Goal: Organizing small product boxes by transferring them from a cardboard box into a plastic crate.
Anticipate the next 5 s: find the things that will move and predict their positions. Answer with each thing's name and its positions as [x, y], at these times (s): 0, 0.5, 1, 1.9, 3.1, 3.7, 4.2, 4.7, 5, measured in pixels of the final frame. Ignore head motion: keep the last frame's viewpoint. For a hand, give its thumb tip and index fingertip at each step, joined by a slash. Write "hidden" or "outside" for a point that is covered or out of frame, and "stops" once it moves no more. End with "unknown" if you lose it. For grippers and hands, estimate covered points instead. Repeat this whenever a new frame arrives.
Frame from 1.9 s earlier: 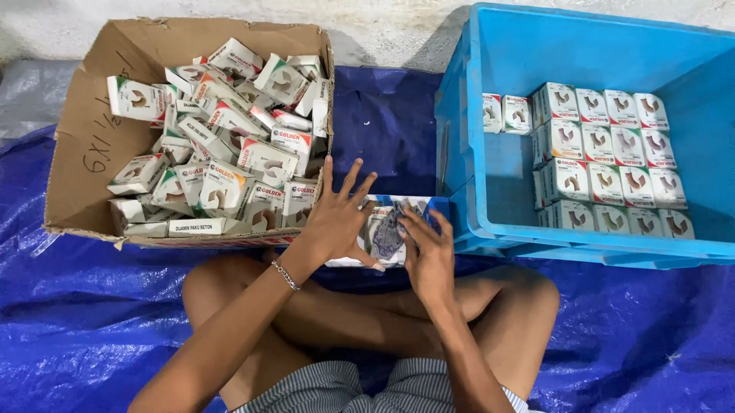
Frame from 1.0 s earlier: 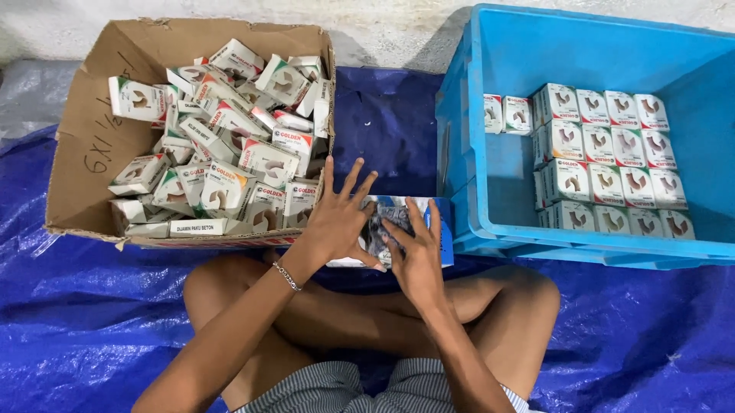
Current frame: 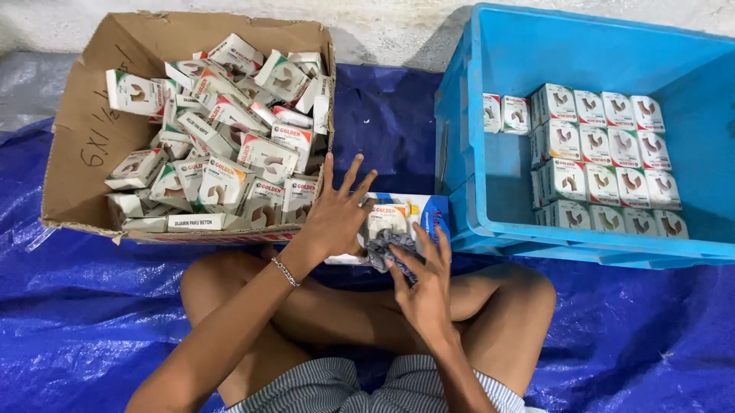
gray patterned cloth: [392, 252] [391, 223] [394, 226] [391, 215] [385, 237] [389, 216] [391, 247] [394, 210] [395, 230]
left hand: [363, 249]/[370, 206] [382, 267]/[371, 204] [380, 267]/[372, 205] [381, 267]/[372, 205] [380, 268]/[371, 205] [382, 265]/[367, 209] stops
right hand: [390, 262]/[390, 249] [382, 233]/[385, 219] [399, 231]/[404, 215] [397, 221]/[401, 208] [376, 248]/[379, 236] [385, 223]/[391, 216] [389, 258]/[397, 253] [395, 215]/[403, 210] [398, 238]/[408, 236]

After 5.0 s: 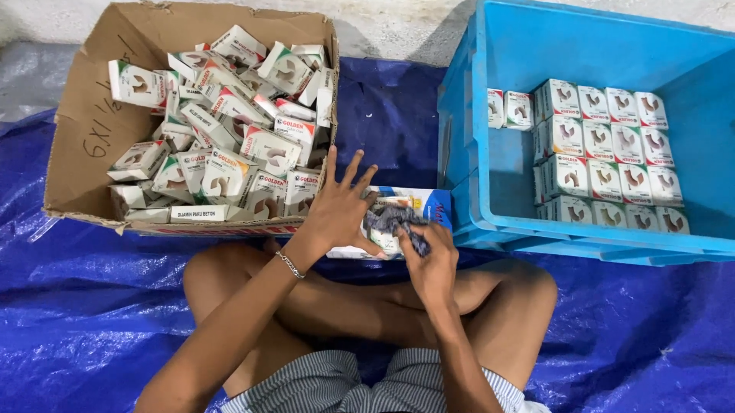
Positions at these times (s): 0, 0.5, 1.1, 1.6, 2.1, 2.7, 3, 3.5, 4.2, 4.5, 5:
gray patterned cloth: [397, 224] [400, 216] [408, 203] [413, 212] [397, 209] stops
small white Golden box with orange corner: [388, 225] [387, 226] [381, 222] [372, 221] [374, 206] [417, 180] [471, 149] [543, 107] hidden hidden hidden
left hand: [386, 254]/[372, 199] [385, 254]/[373, 198] [375, 252]/[358, 200] [363, 257]/[358, 193] [364, 241]/[359, 178] [397, 220]/[403, 148] [441, 191]/[454, 111] [511, 144]/[523, 79] [499, 125]/[493, 117] [489, 114]/[484, 103] [489, 143]/[482, 137]
right hand: [401, 231]/[411, 229] [407, 223]/[419, 219] [417, 210]/[419, 185] [410, 206]/[415, 199] [395, 235]/[406, 173] [416, 221]/[447, 136] [470, 195]/[487, 113] [544, 144]/[558, 76] [491, 144]/[489, 113] [478, 143]/[474, 123] [481, 135]/[479, 129]

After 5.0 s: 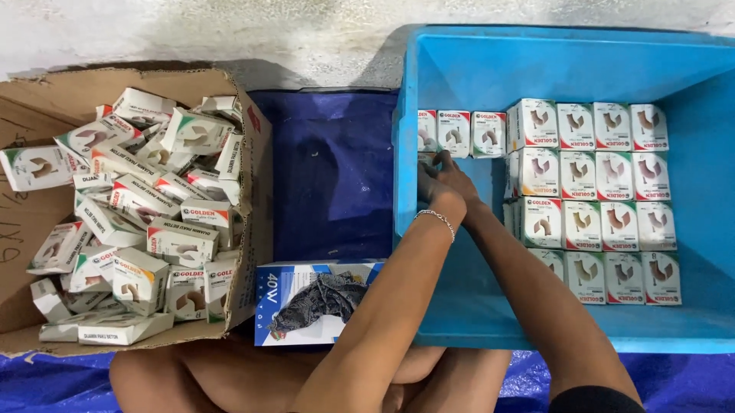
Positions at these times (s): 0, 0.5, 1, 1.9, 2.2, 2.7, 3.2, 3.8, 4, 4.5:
small white Golden box with red corner: hidden hidden hidden hidden hidden hidden [203, 284] [208, 330] [245, 336] [285, 323]
left hand: [452, 178]/[443, 172] [456, 190]/[450, 193] [486, 247]/[459, 242] [314, 337]/[306, 299] [254, 326]/[247, 290] [211, 306]/[197, 284] [212, 296]/[198, 280] [185, 326]/[197, 284] [243, 385]/[237, 299] [275, 343]/[282, 284]
right hand: [433, 186]/[432, 177] [452, 196]/[457, 197] [476, 241]/[477, 253] [322, 304]/[333, 301] [242, 322]/[255, 322] [204, 307]/[203, 291] [210, 299]/[227, 291] [216, 375]/[204, 288] [262, 372]/[249, 283] [285, 384]/[283, 288]

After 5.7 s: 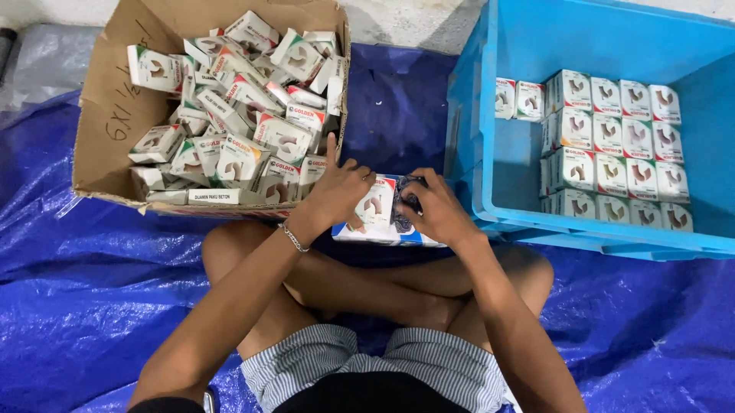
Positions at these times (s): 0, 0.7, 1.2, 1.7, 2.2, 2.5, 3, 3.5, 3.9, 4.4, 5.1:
gray patterned cloth: [407, 206] [402, 185] [386, 205] [387, 190] [392, 212] [384, 188] [400, 218] [379, 213] [402, 197] [394, 222] [395, 222]
left hand: [356, 226]/[370, 177] [374, 229]/[376, 177] stops
right hand: [404, 208]/[405, 198] [413, 188]/[394, 173] [384, 217]/[377, 205] [382, 194]/[380, 186] [382, 217]/[380, 208] [378, 192]/[376, 170] [388, 215]/[387, 205] [366, 211]/[368, 205] [390, 196]/[395, 189] [380, 223]/[383, 217] [379, 222]/[382, 217]

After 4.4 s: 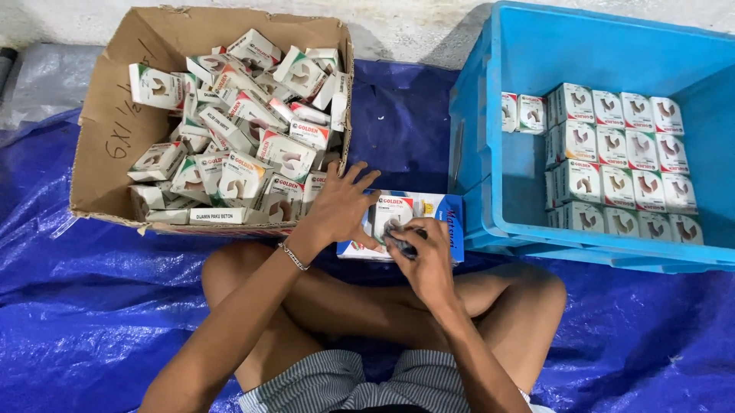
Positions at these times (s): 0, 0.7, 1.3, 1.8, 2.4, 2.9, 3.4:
gray patterned cloth: [403, 240] [405, 241] [393, 221] [418, 211] [416, 235] [390, 224] [416, 210]
right hand: [389, 241]/[392, 235] [388, 240]/[391, 235] [378, 222]/[380, 216] [404, 205]/[405, 195] [403, 236]/[403, 226] [382, 231]/[379, 224] [403, 209]/[400, 197]

